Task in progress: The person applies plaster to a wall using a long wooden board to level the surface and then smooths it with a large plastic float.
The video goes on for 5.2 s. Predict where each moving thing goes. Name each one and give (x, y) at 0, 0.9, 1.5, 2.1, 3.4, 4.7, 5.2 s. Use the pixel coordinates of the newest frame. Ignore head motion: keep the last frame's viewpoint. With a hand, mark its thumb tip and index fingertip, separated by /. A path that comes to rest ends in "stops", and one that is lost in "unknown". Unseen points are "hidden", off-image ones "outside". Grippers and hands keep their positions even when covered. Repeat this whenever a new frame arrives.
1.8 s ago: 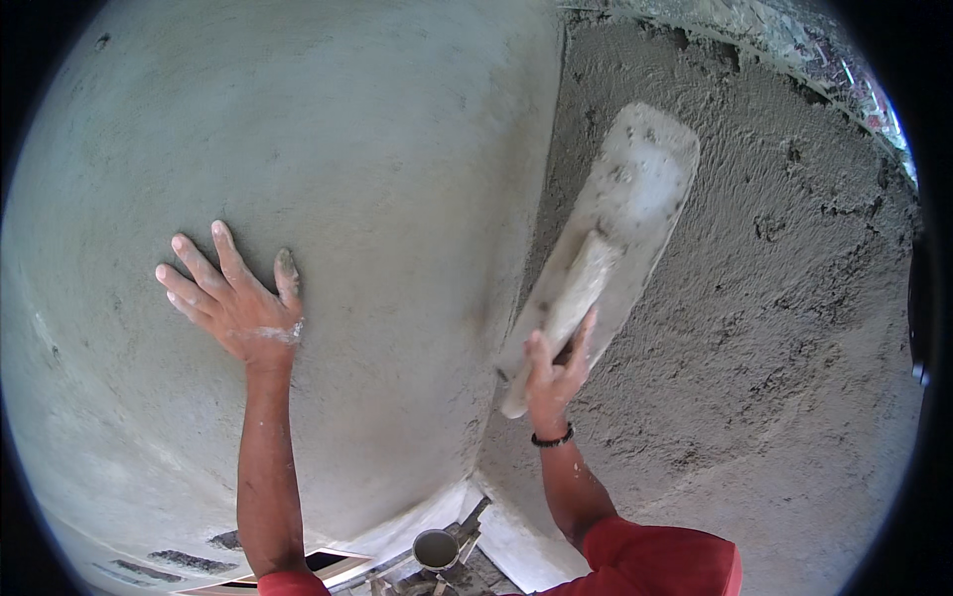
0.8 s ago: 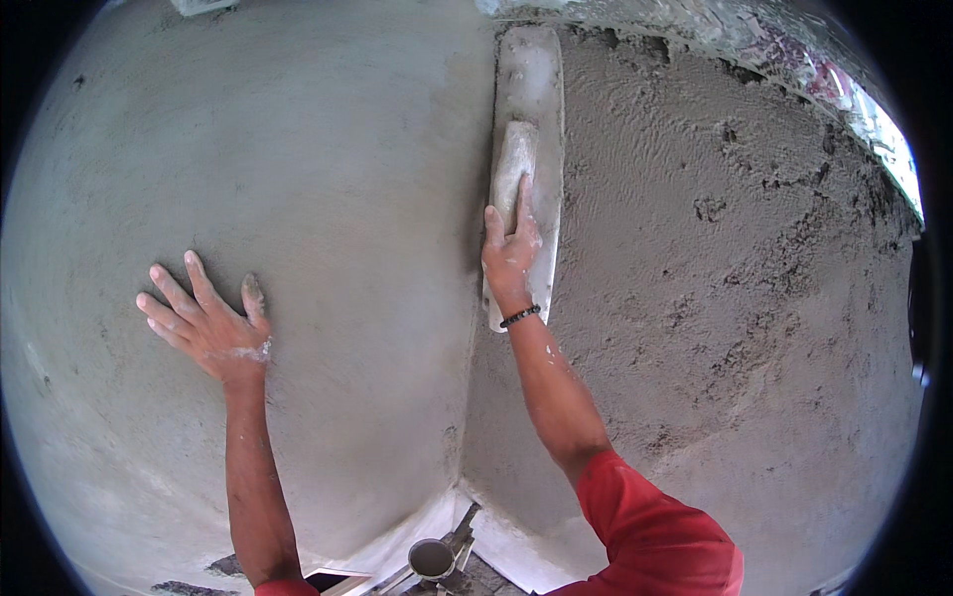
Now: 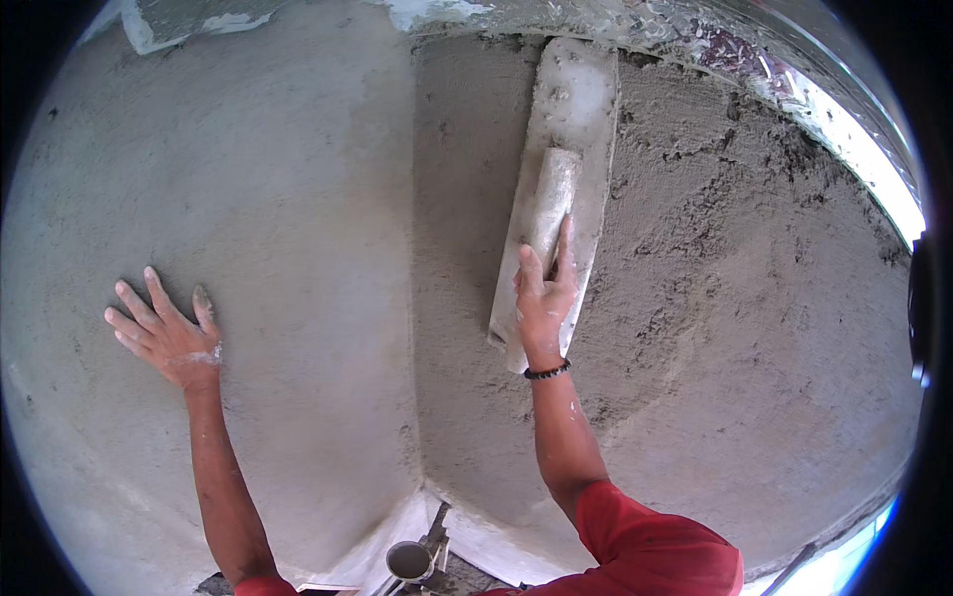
long white plastering float: (557, 201) (695, 267) (654, 272) (689, 129) (799, 155) (712, 134) (751, 211)
right hand: (525, 251)/(562, 224) (675, 323)/(710, 307) (675, 328)/(685, 277) (718, 157)/(702, 99) (847, 209)/(843, 145) (746, 166)/(734, 103) (797, 260)/(790, 207)

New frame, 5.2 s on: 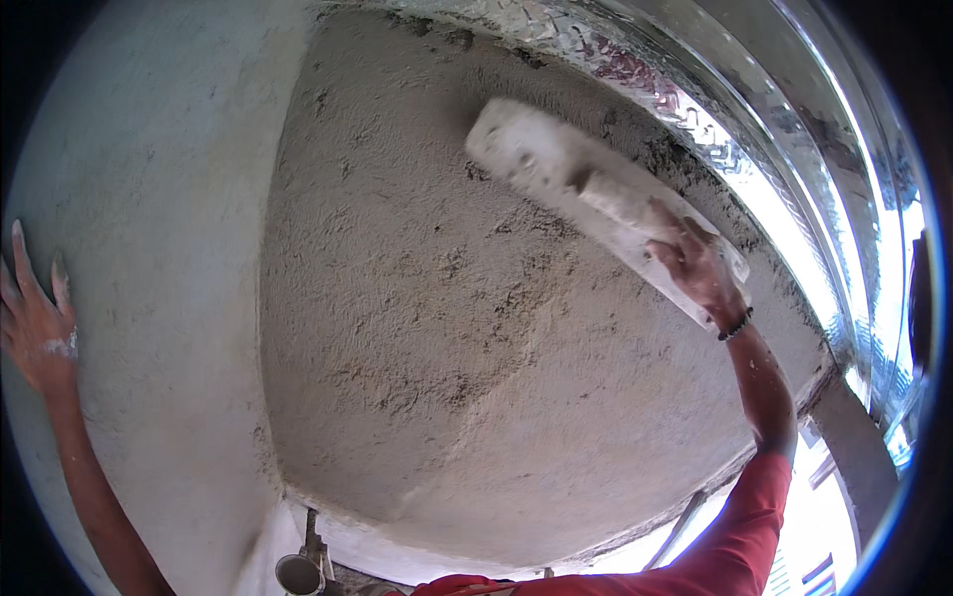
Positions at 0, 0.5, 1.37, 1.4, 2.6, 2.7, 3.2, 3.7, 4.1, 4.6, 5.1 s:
long white plastering float: (614, 203) (608, 141) (492, 192) (492, 180) (504, 172) (551, 146) (656, 125) (497, 48) (485, 105) (450, 69) (461, 92)
right hand: (655, 244)/(652, 201) (639, 181)/(643, 129) (520, 215)/(507, 171) (524, 212)/(512, 165) (556, 207)/(553, 168) (607, 198)/(606, 154) (692, 185)/(692, 136) (522, 66)/(499, 23) (520, 131)/(514, 75) (476, 73)/(479, 35) (478, 102)/(478, 64)

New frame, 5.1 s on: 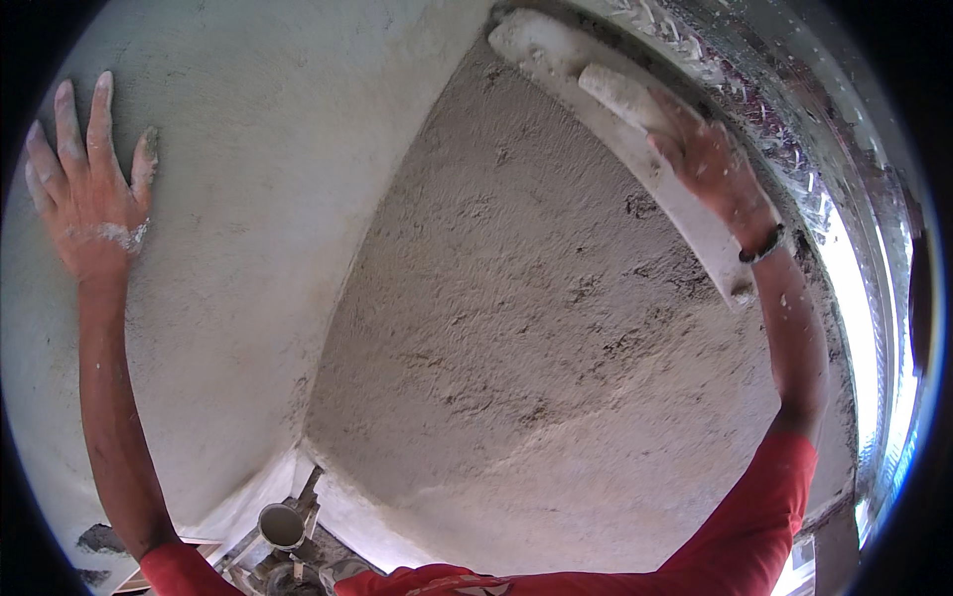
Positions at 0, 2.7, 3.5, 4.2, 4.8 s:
long white plastering float: (637, 116) (580, 489) (512, 234) (407, 203) (463, 116)
right hand: (654, 134)/(658, 95) (585, 524)/(587, 496) (471, 277)/(525, 257) (372, 245)/(420, 225) (420, 140)/(467, 127)

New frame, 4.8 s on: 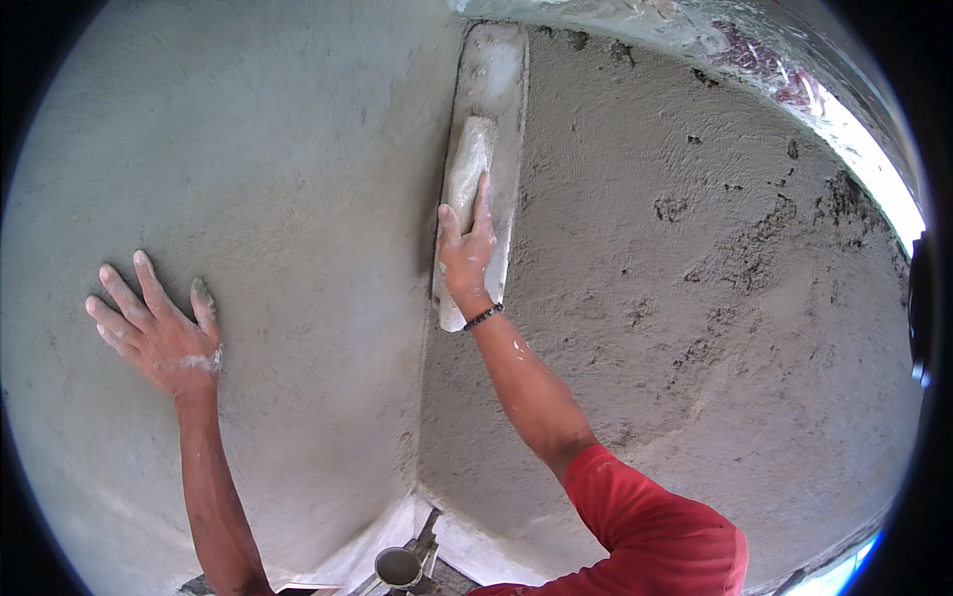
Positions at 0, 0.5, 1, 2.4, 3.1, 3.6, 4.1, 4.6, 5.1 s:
long white plastering float: (479, 173) (638, 252) (629, 226) (791, 200) (569, 225) (504, 187) (501, 171) (510, 183) (517, 281)
right hand: (447, 209)/(488, 180) (609, 307)/(650, 287) (688, 294)/(686, 226) (824, 257)/(828, 203) (552, 257)/(544, 256) (488, 184)/(478, 190) (488, 162)/(477, 169) (499, 183)/(486, 191) (494, 305)/(494, 295)

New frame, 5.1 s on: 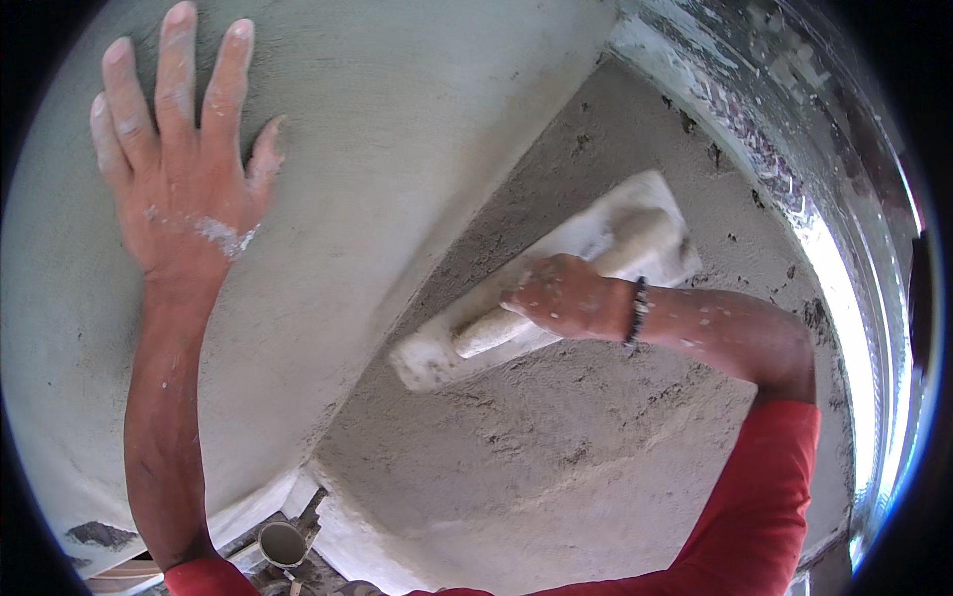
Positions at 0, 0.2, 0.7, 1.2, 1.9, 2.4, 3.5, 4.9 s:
long white plastering float: (548, 286) (589, 303) (699, 180) (732, 211) (807, 382) (686, 384) (546, 177) (561, 440)
left hand: (263, 117)/(257, 15) (264, 122)/(253, 24) (267, 121)/(255, 21) (247, 118)/(241, 30) (196, 125)/(188, 62) (250, 116)/(242, 27) (248, 139)/(240, 33) (267, 121)/(247, 27)
right hand: (520, 300)/(517, 291) (636, 305)/(623, 271) (719, 220)/(728, 179) (754, 252)/(767, 217) (804, 437)/(822, 418) (674, 462)/(676, 436) (502, 205)/(554, 183) (556, 464)/(537, 445)

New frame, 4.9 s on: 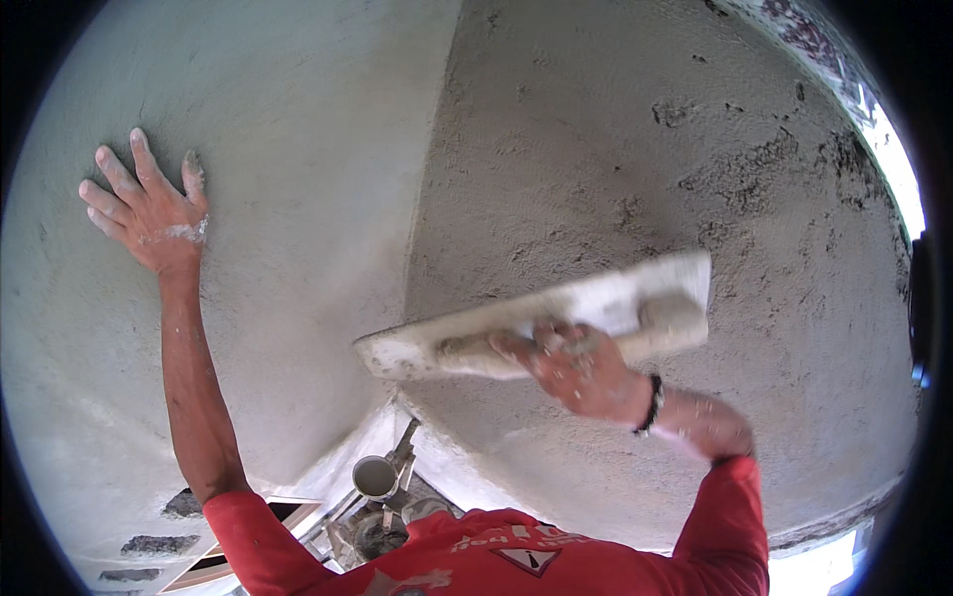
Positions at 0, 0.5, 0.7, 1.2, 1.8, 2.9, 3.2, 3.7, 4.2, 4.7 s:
long white plastering float: (543, 328) (568, 155) (580, 148) (556, 169) (508, 265) (469, 192) (384, 83) (398, 44) (395, 44) (392, 75)
left hand: (191, 152)/(140, 125) (535, 245)/(490, 190) (548, 215)/(507, 172) (539, 237)/(510, 213) (498, 353)/(467, 332) (428, 305)/(381, 271) (214, 143)/(161, 104) stops
right hand: (542, 355)/(515, 335) (524, 213)/(520, 206) (544, 197)/(533, 186) (617, 271)/(603, 242) (596, 207)/(572, 182) (457, 203)/(477, 190) (391, 71)/(415, 58) (409, 17)/(433, 12) (410, 17)/(432, 15) (401, 57)/(424, 51)

